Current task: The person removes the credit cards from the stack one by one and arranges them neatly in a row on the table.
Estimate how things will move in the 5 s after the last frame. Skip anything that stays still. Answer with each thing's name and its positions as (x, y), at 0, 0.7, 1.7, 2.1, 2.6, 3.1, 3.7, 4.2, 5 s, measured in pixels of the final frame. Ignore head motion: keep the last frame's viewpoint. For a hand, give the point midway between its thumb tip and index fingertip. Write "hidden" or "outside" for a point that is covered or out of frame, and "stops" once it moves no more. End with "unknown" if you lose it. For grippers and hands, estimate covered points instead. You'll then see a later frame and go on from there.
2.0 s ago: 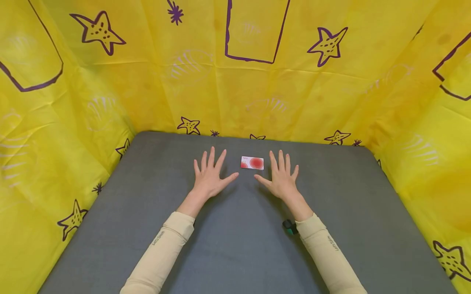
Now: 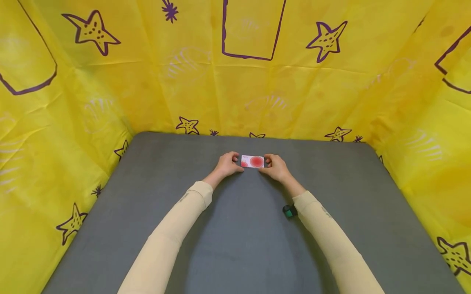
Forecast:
white and red card: (252, 162) (252, 162) (253, 161) (253, 162) (250, 163) (241, 169) (225, 181) (206, 188) (184, 184)
left hand: (238, 162) (241, 162) (241, 161) (241, 161) (239, 164) (230, 170) (213, 183) (192, 190) (170, 185)
right hand: (260, 164) (259, 163) (259, 163) (259, 162) (257, 165) (249, 173) (233, 185) (214, 191) (190, 187)

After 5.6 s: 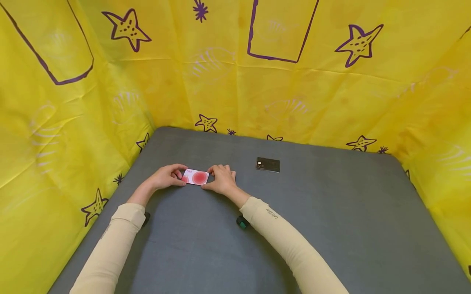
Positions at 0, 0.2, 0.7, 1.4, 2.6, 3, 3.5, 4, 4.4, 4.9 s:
left hand: (182, 177) (182, 177) (183, 177) (182, 177) (242, 176) (251, 174) (256, 166) stops
right hand: (201, 181) (201, 181) (201, 181) (214, 182) (264, 177) (272, 173) (278, 168) stops

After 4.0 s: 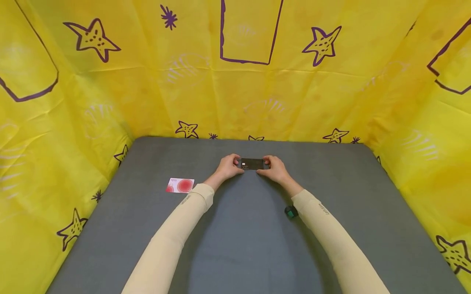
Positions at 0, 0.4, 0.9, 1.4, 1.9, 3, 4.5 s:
black card: (252, 164) (252, 164) (252, 164) (252, 163) (252, 163) (250, 165) (238, 184)
left hand: (239, 165) (240, 165) (240, 164) (241, 165) (241, 164) (239, 165) (225, 186)
right hand: (258, 165) (258, 165) (257, 165) (257, 165) (257, 165) (256, 166) (244, 186)

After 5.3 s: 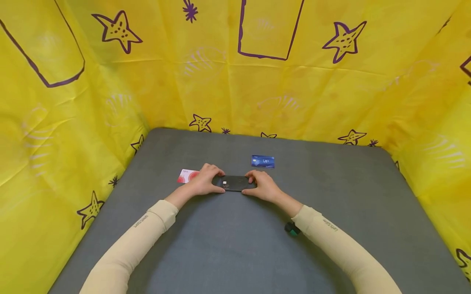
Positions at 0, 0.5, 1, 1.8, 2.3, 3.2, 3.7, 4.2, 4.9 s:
black card: (235, 183) (225, 183) (218, 180) (214, 178) (214, 178) (213, 179) (214, 179) (218, 180) (215, 176)
left hand: (222, 184) (213, 184) (208, 181) (204, 180) (204, 180) (204, 180) (204, 180) (206, 179) (223, 175)
right hand: (241, 185) (232, 185) (227, 183) (224, 182) (223, 183) (223, 182) (223, 183) (224, 183) (237, 182)

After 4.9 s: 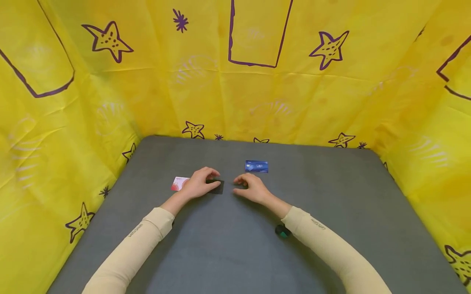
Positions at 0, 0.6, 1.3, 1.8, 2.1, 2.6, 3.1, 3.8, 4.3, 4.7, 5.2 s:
left hand: (216, 180) (232, 184) (239, 177) (241, 171) (243, 169) stops
right hand: (231, 188) (246, 187) (262, 181) (267, 173) (266, 171) (263, 169) stops

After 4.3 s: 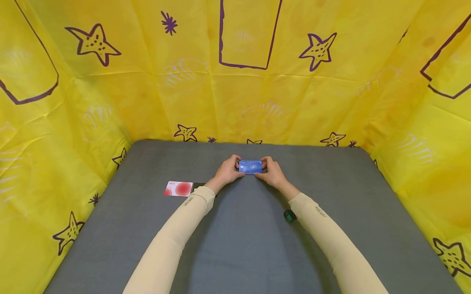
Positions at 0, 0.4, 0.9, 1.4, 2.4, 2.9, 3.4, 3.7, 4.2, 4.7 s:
blue VIP card: (250, 167) (250, 166) (249, 169) (248, 174) (244, 182) (240, 187) (236, 190) (233, 191) stops
left hand: (240, 167) (240, 167) (239, 170) (237, 175) (232, 185) (229, 190) (224, 193) (221, 193) stops
right hand: (256, 168) (256, 168) (255, 172) (255, 177) (250, 186) (247, 189) (242, 193) (241, 194) stops

